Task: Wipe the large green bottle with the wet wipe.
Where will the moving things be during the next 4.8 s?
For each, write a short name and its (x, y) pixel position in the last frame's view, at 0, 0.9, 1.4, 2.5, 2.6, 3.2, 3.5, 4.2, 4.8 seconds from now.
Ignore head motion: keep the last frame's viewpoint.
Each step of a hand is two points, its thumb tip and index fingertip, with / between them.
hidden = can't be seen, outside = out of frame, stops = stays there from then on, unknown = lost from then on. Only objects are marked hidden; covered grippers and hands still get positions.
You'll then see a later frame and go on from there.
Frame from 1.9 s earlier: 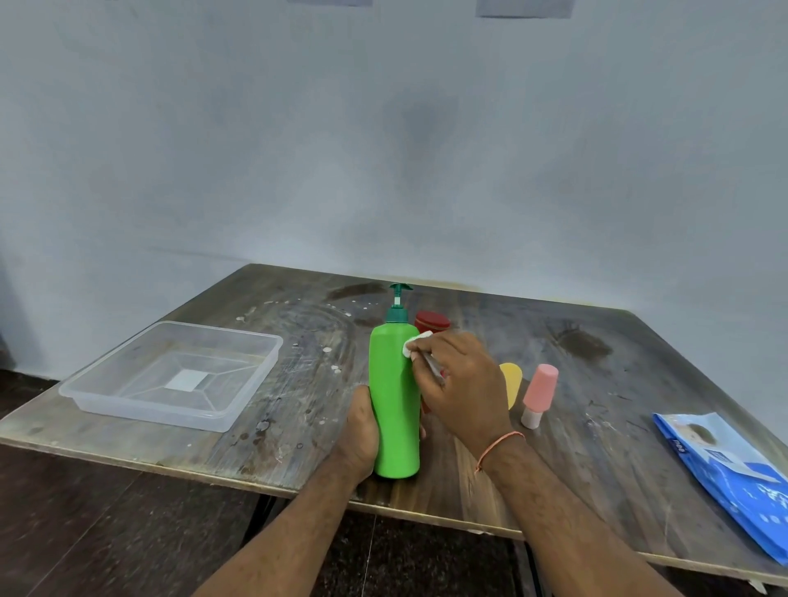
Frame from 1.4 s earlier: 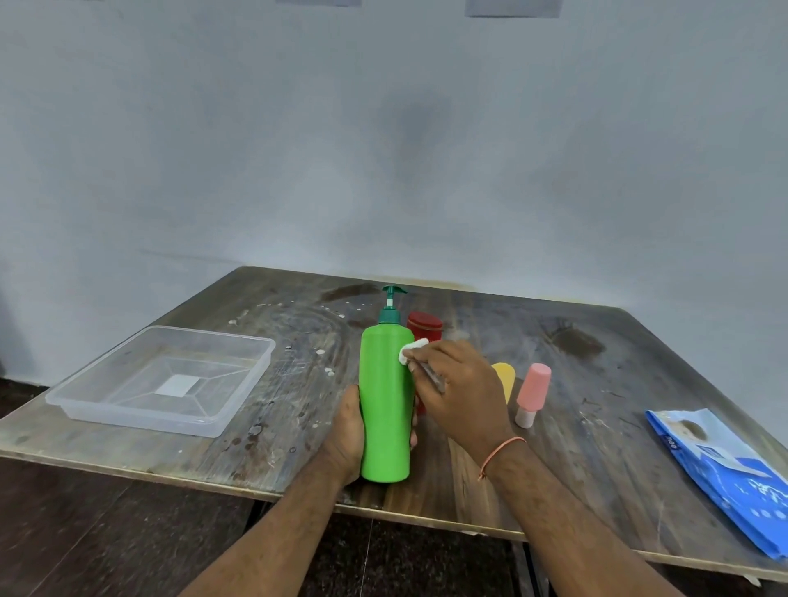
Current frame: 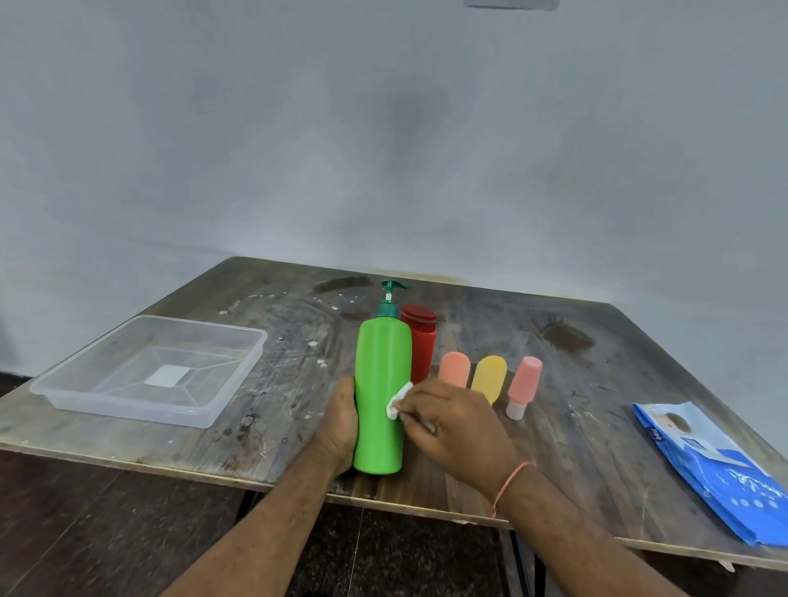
white wet wipe: (399, 401) (399, 431) (392, 416) (367, 422) (363, 446) (367, 443) (365, 417) (359, 385) (368, 335)
left hand: (361, 378)/(400, 391) (358, 372)/(401, 391) (358, 376)/(399, 390) (360, 379)/(394, 397) (359, 374)/(398, 394) (360, 373)/(396, 391) (361, 372)/(383, 392) (359, 376)/(389, 383) (358, 376)/(401, 389)
right hand: (405, 412)/(399, 408) (403, 439)/(396, 433) (393, 425)/(387, 420) (366, 440)/(366, 437) (366, 467)/(367, 467) (368, 456)/(365, 454) (368, 435)/(363, 431) (359, 396)/(360, 394) (369, 342)/(366, 336)

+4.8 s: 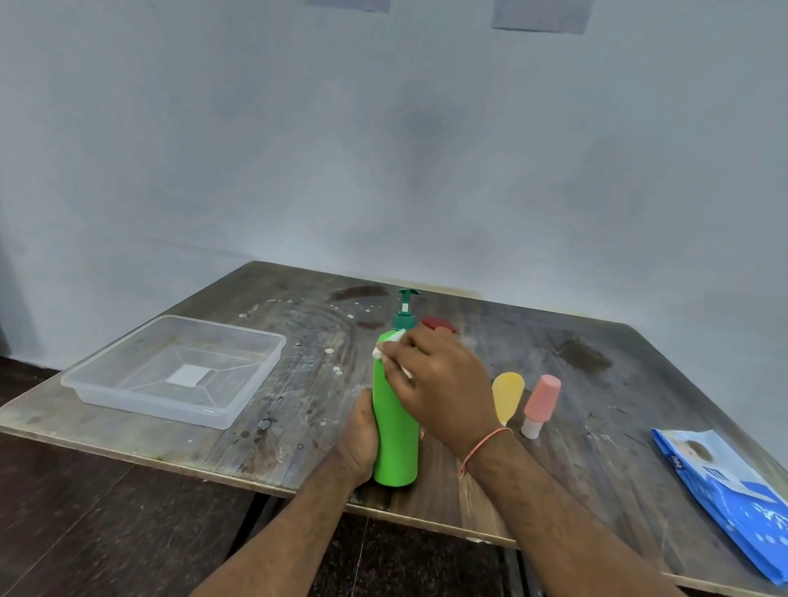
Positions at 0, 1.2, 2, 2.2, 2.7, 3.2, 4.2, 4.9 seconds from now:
large green pump bottle: (393, 405) (409, 414) (434, 417) (430, 416) (435, 412) (446, 412) (437, 410) (447, 395)
white wet wipe: (389, 346) (442, 345) (474, 362) (468, 360) (472, 362) (484, 361) (478, 367) (427, 415)
left hand: (376, 385)/(418, 402) (384, 389)/(420, 405) (455, 444)/(440, 397) (464, 450)/(430, 396) (480, 476)/(422, 409) (472, 478)/(433, 421) (462, 489)/(438, 444) (448, 481)/(437, 460)
right hand: (390, 353)/(387, 347) (422, 330)/(422, 339) (436, 356)/(445, 355) (430, 356)/(438, 350) (437, 358)/(441, 346) (456, 357)/(458, 342) (476, 380)/(478, 356) (434, 431)/(431, 425)

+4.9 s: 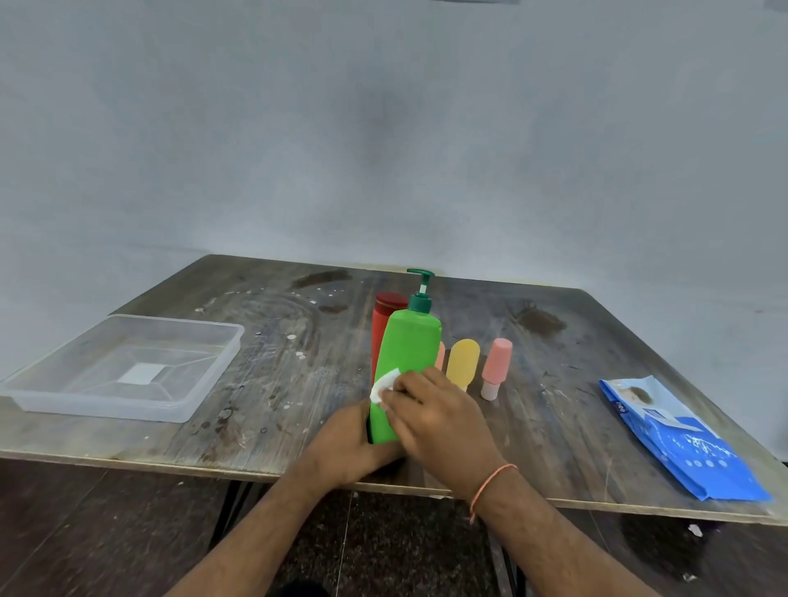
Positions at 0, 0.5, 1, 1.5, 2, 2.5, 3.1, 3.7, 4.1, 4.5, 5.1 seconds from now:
large green pump bottle: (404, 366) (399, 375) (409, 368) (405, 380) (405, 372) (395, 368) (374, 366) (359, 353) (354, 355) (334, 354) (336, 340)
white wet wipe: (384, 385) (395, 343) (379, 399) (399, 354) (397, 370) (404, 351) (387, 371) (351, 411) (340, 409) (357, 439) (382, 414)
left hand: (409, 446)/(398, 428) (415, 444)/(399, 413) (404, 446)/(405, 422) (415, 457)/(406, 415) (411, 449)/(401, 405) (403, 447)/(393, 402) (352, 372)/(379, 380) (323, 373)/(367, 375) (324, 369)/(365, 373) (333, 363)/(340, 358) (337, 356)/(337, 346)
right hand: (392, 400)/(389, 394) (403, 353)/(400, 349) (388, 413)/(381, 407) (409, 367)/(403, 358) (413, 387)/(401, 373) (423, 367)/(411, 355) (401, 390)/(388, 373) (365, 423)/(355, 409) (351, 427)/(337, 417) (369, 444)/(356, 437) (389, 427)/(379, 417)

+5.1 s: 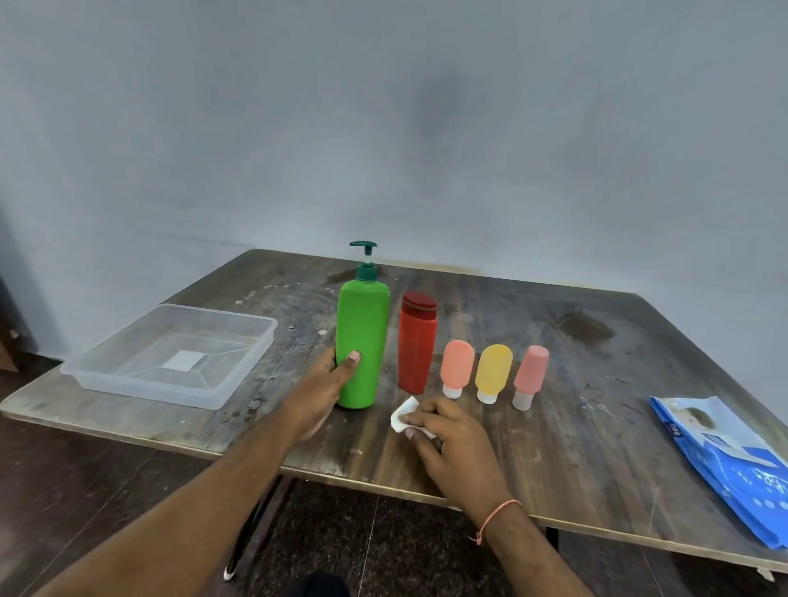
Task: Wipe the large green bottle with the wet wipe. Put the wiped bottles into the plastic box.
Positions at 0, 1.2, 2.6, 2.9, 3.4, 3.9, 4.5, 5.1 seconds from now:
white wet wipe: (406, 416) (440, 425) (678, 489) (684, 496) stops
left hand: (361, 355)/(364, 344) (421, 434)/(440, 398) (603, 466)/(629, 440) (534, 450)/(531, 397) (408, 455)/(406, 411) (410, 466)/(408, 425) (397, 441)/(394, 426) (335, 307)/(316, 262)
right hand: (411, 431)/(402, 419) (443, 433)/(444, 403) (676, 498)/(676, 459) (576, 461)/(573, 418) (431, 459)/(437, 415) (434, 471)/(439, 430) (421, 438)/(427, 424) (416, 304)/(418, 282)

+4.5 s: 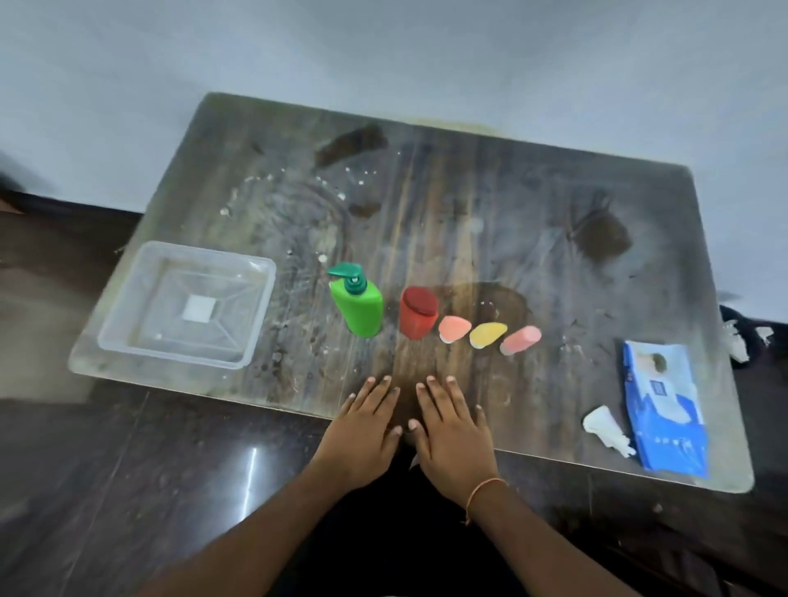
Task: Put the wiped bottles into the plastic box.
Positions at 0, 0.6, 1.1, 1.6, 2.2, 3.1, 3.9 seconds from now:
large green pump bottle: (358, 304) (358, 304) (365, 302) (339, 294) (159, 282) (86, 315) (82, 317)
red bottle: (417, 313) (417, 313) (415, 313) (401, 310) (255, 284) (159, 332) (138, 338)
left hand: (397, 427)/(396, 389) (335, 340)/(306, 273) (350, 307)/(359, 270) (325, 293)/(325, 265) (128, 281)/(129, 244) (40, 321)/(54, 287) (36, 322)/(53, 287)
right hand: (416, 419)/(422, 387) (416, 336)/(419, 295) (416, 320)/(423, 287) (402, 313)/(407, 285) (237, 281)/(239, 250) (127, 337)/(131, 308) (106, 341)/(107, 314)

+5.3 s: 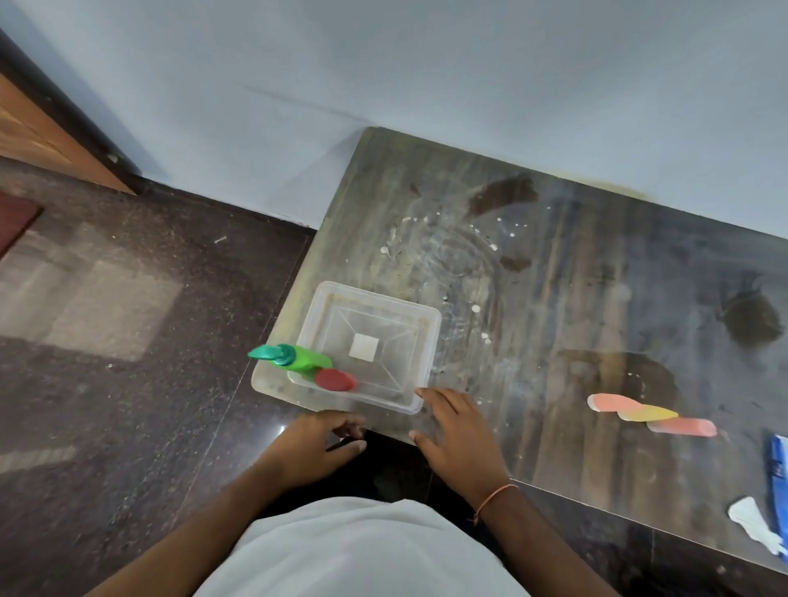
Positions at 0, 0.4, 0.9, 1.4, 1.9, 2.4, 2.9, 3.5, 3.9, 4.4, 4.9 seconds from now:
small peach squeeze bottle: (612, 402) (612, 402) (612, 402) (612, 399) (515, 381) (379, 398) (369, 388) stops
small yellow squeeze bottle: (648, 414) (648, 414) (648, 414) (647, 414) (577, 384) (438, 390) (388, 393) (392, 392) stops
left hand: (362, 447)/(363, 431) (553, 468)/(546, 433) (644, 423)/(643, 386) (629, 405)/(627, 393) (530, 390)/(515, 373) (386, 412)/(377, 402) (375, 395)/(363, 392) (380, 389)/(370, 386) (385, 397)/(368, 388) (400, 418)/(383, 432) (498, 403)/(482, 371)
right hand: (413, 432)/(417, 390) (576, 466)/(575, 423) (692, 444)/(697, 411) (667, 427)/(662, 418) (600, 399)/(594, 385) (462, 403)/(450, 386) (406, 395)/(389, 387) (401, 392)/(384, 382) (408, 392)/(387, 383) (411, 399)/(391, 367) (499, 403)/(488, 358)

